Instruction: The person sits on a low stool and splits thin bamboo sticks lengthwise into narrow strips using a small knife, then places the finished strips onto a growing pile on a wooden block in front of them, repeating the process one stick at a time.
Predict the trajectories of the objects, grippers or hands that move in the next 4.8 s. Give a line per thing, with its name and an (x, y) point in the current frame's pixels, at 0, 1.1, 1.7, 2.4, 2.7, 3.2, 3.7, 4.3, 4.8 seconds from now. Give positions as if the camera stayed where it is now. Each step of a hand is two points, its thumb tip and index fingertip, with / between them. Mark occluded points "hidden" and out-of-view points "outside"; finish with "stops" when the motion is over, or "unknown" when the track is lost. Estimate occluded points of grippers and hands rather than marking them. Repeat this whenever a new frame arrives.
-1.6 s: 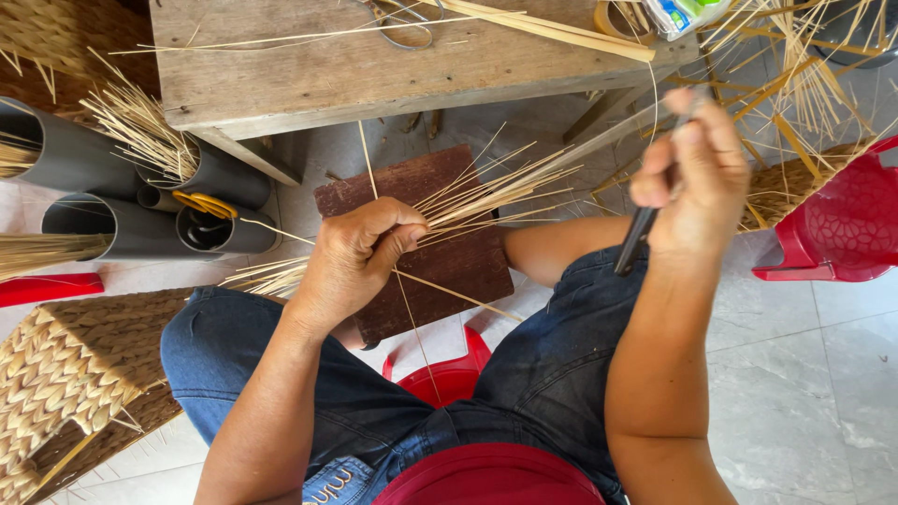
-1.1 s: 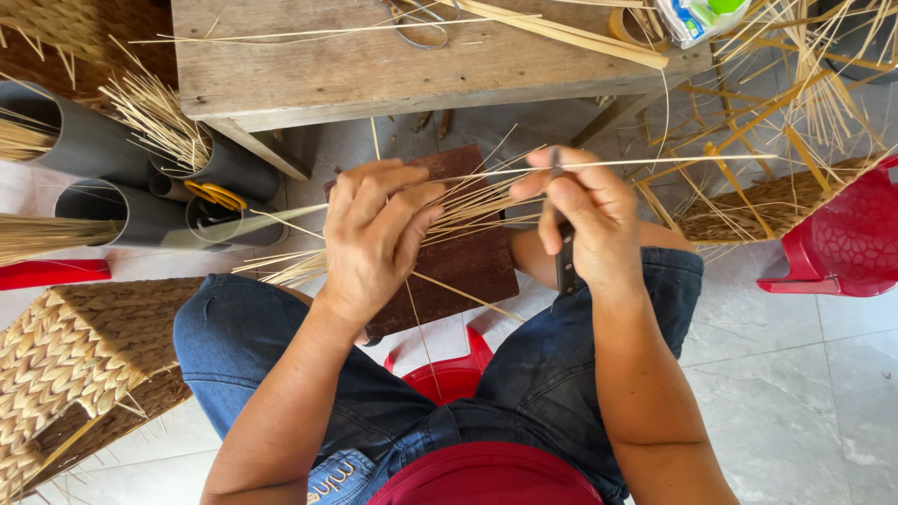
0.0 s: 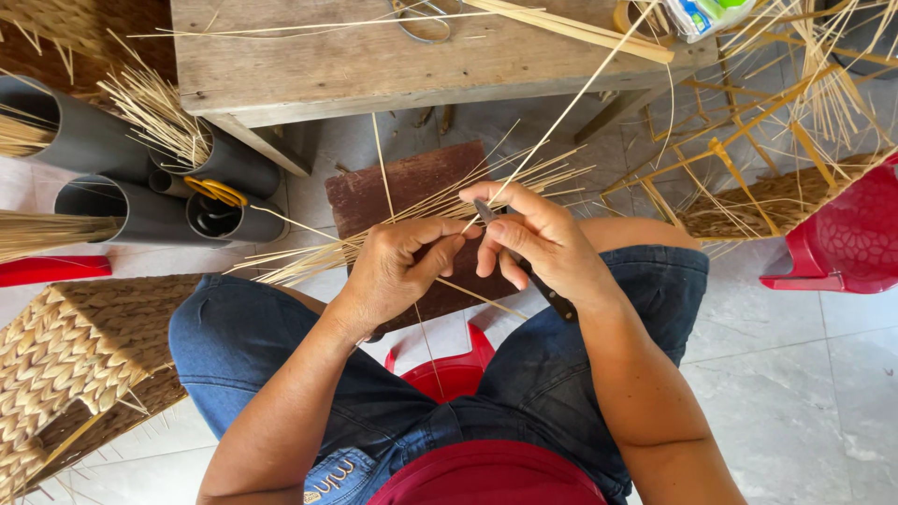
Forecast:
small black-handled knife: (522, 260) (595, 221) (590, 240) (603, 243) (605, 242) (624, 229) (414, 320) (389, 239) (587, 155)
thin bamboo strip: (554, 126) (639, 131) (624, 139) (504, 246) (488, 261) (390, 224) (440, 173) (308, 127) (299, 83)
left hand: (459, 243)/(474, 230) (432, 249)/(444, 239) (447, 275)/(453, 264) (349, 385)/(353, 369) (336, 403)/(339, 388) (277, 407)/(282, 388) (300, 346)/(302, 332) (238, 309)/(243, 301) (293, 79)/(311, 70)
right hand: (493, 224)/(468, 194) (580, 174)/(560, 157) (578, 189)/(556, 171) (597, 187)/(570, 168) (599, 187)/(577, 168) (637, 160)/(615, 117) (372, 294)/(340, 260) (352, 202)/(327, 185) (606, 83)/(587, 76)

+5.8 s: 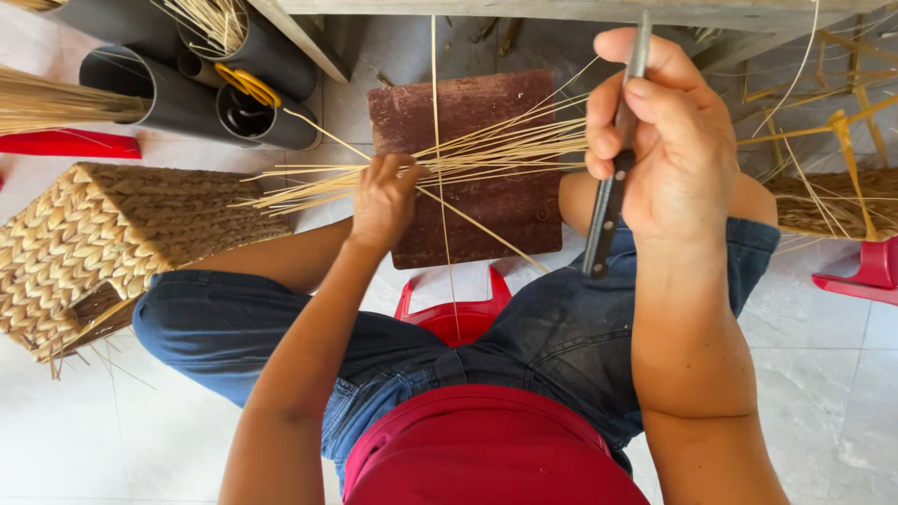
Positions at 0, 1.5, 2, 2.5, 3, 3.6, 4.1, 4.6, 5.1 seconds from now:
small black-handled knife: (620, 147) (611, 195) (620, 236) (542, 360) (480, 403) (575, 364) (662, 345) (646, 314) (714, 282)
long bamboo stick: (421, 189) (408, 214) (375, 216) (389, 247) (471, 338) (431, 375) (397, 343) (530, 283) (571, 285)
left hand: (410, 183)/(422, 174) (431, 236)/(431, 232) (419, 257)/(416, 248) (348, 317)/(361, 297) (439, 416)/(449, 400) (397, 440)/(408, 432) (366, 420)/(385, 402) (357, 382)/(362, 366) (297, 425)/(317, 417)
right hand: (644, 89)/(617, 58) (639, 130)/(628, 88) (656, 175)/(634, 158) (546, 327)/(519, 306) (479, 406)/(457, 361) (572, 350)/(557, 303) (673, 316)/(671, 256) (656, 290)/(651, 246) (740, 254)/(743, 218)

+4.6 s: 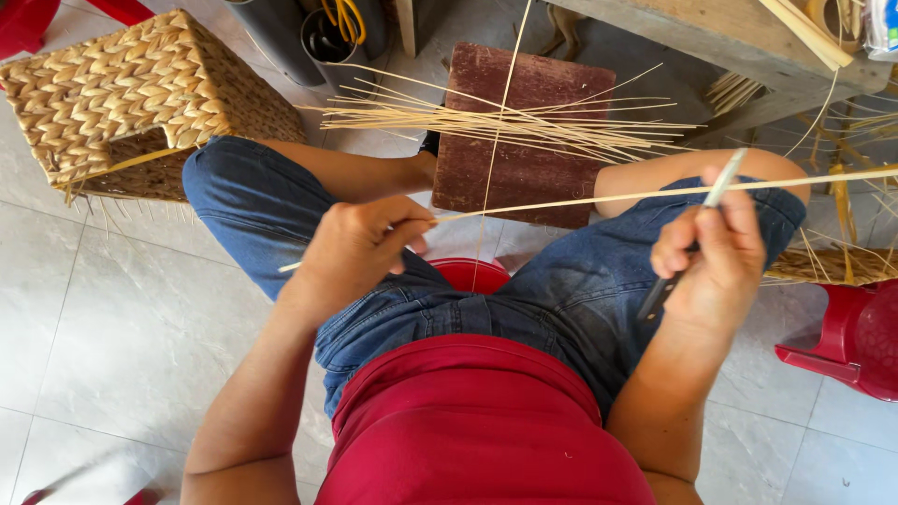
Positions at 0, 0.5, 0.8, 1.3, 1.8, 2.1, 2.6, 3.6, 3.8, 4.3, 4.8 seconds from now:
small black-handled knife: (693, 236) (745, 238) (729, 231) (578, 264) (533, 259) (591, 242) (692, 241) (601, 249) (648, 246) (751, 241) (596, 265)
long bamboo stick: (589, 201) (623, 212) (636, 204) (605, 167) (588, 186) (602, 193) (524, 240) (552, 226) (509, 256) (503, 150) (304, 116)
left hand: (424, 229)/(430, 220) (361, 247)/(375, 253) (388, 268)/(390, 249) (458, 266)/(471, 259) (459, 260)/(466, 239) (445, 275)/(455, 257) (414, 280)/(421, 264) (434, 295)/(447, 309) (416, 301)/(429, 317) (373, 273)/(398, 272) (306, 123)/(303, 100)
right hand: (709, 211)/(713, 172) (775, 210)/(782, 181) (755, 205)/(760, 178) (575, 234)/(566, 185) (525, 243)/(516, 205) (587, 219)/(582, 182) (706, 213)/(711, 178) (597, 226)/(585, 198) (648, 219)/(642, 187) (783, 213)/(797, 183) (594, 239)/(571, 215)

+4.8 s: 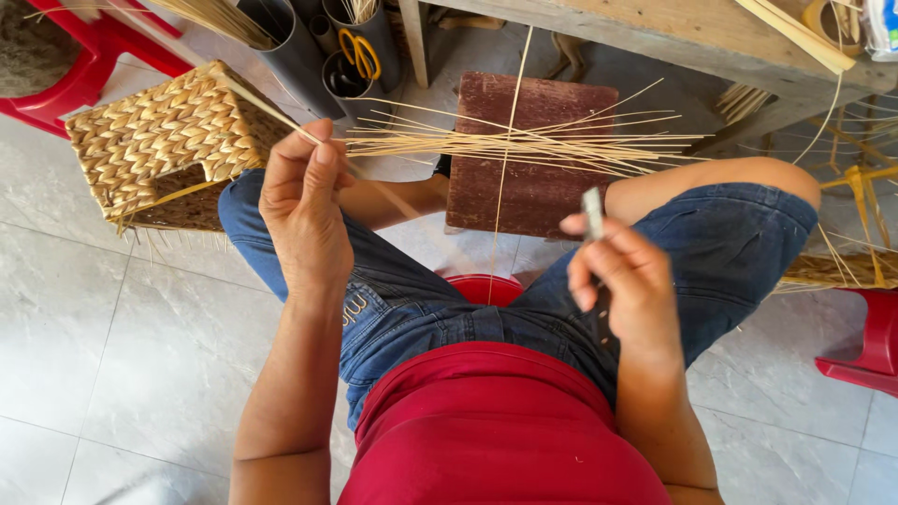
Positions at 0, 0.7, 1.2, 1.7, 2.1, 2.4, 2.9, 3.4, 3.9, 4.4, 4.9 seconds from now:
small black-handled knife: (598, 271) (551, 262) (529, 277) (621, 259) (554, 282) (600, 271) (569, 313) (566, 308) (560, 314) stops
long bamboo stick: (323, 146) (402, 225) (495, 246) (455, 281) (406, 325) (510, 254) (506, 250) (522, 243) (531, 249) stops
left hand: (324, 152)/(321, 132) (468, 267)/(483, 257) (470, 266)/(476, 261) (431, 293)/(435, 295) (481, 280)/(489, 262) (513, 264)/(524, 261) (501, 257)/(519, 236) (520, 251)/(526, 232) (529, 262)/(533, 240) stops
right hand: (594, 247)/(571, 225) (539, 236)/(526, 204) (516, 261)/(504, 228) (619, 229)/(606, 197) (547, 269)/(531, 237) (595, 244)/(583, 209) (574, 280)/(553, 219) (578, 277)/(548, 222) (568, 278)/(545, 238) (569, 284)/(547, 243) (562, 286)/(543, 248)

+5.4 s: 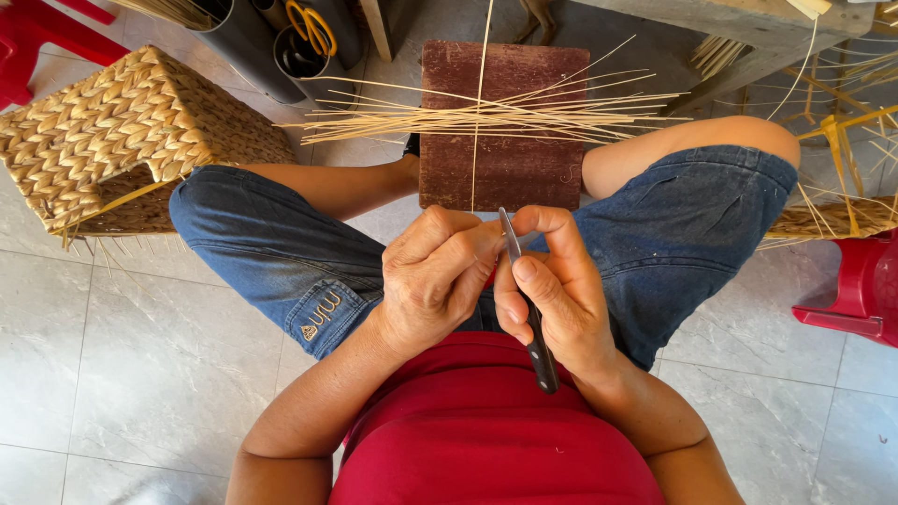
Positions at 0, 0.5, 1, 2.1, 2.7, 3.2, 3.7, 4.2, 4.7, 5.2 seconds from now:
small black-handled knife: (528, 299) (527, 294) (526, 290) (486, 271) (470, 286) (534, 214) (724, 225) (572, 269) (575, 239) (577, 244)
long bamboo stick: (501, 234) (500, 228) (496, 227) (469, 161) (471, 153) (482, 123) (424, 15) (402, 156) (569, 162) (648, 143)
left hand: (501, 243)/(503, 230) (496, 235)/(495, 225) (493, 234)/(491, 224) outside (515, 87)/(503, 83) (518, 69)/(509, 73) outside (408, 161)/(403, 142) (452, 264)/(460, 231) (480, 224)/(499, 228)
right hand: (526, 262)/(508, 227) (522, 249)/(503, 215) (519, 241)/(501, 220) (455, 227)/(449, 227) (432, 240)/(425, 244) (526, 157)/(499, 150) (821, 173)/(763, 142) (605, 235)/(547, 164) (601, 193)/(556, 147) (614, 201)/(543, 156)

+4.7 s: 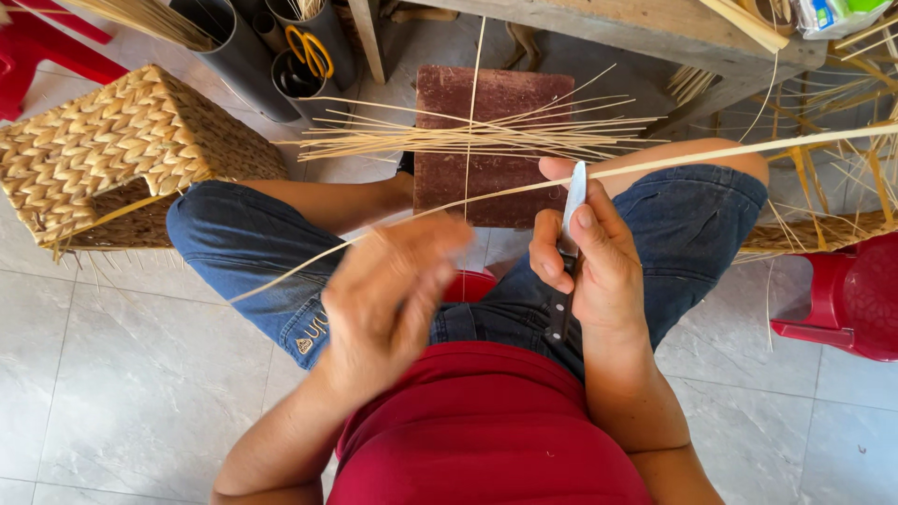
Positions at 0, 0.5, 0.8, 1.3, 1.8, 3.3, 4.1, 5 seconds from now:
small black-handled knife: (567, 252) (569, 257) (546, 271) (532, 275) (531, 287) (572, 260) (561, 247) (654, 211)
long bamboo stick: (561, 181) (633, 165) (615, 155) (607, 157) (599, 168) (609, 195) (575, 202) (522, 275)
left hand: (454, 274)/(462, 244) (478, 238)/(495, 243) (485, 253)/(497, 250) (487, 257)/(497, 256) (488, 256)/(495, 275) (479, 297)/(474, 314) (473, 285)/(491, 287) (477, 308)/(483, 332)
right hand: (591, 210)/(548, 167) (603, 217)/(536, 175) (559, 252)/(511, 204) (535, 266)/(508, 206) (511, 285)/(512, 238) (564, 253)/(560, 227) (543, 241)/(551, 213) (649, 203)/(655, 183)

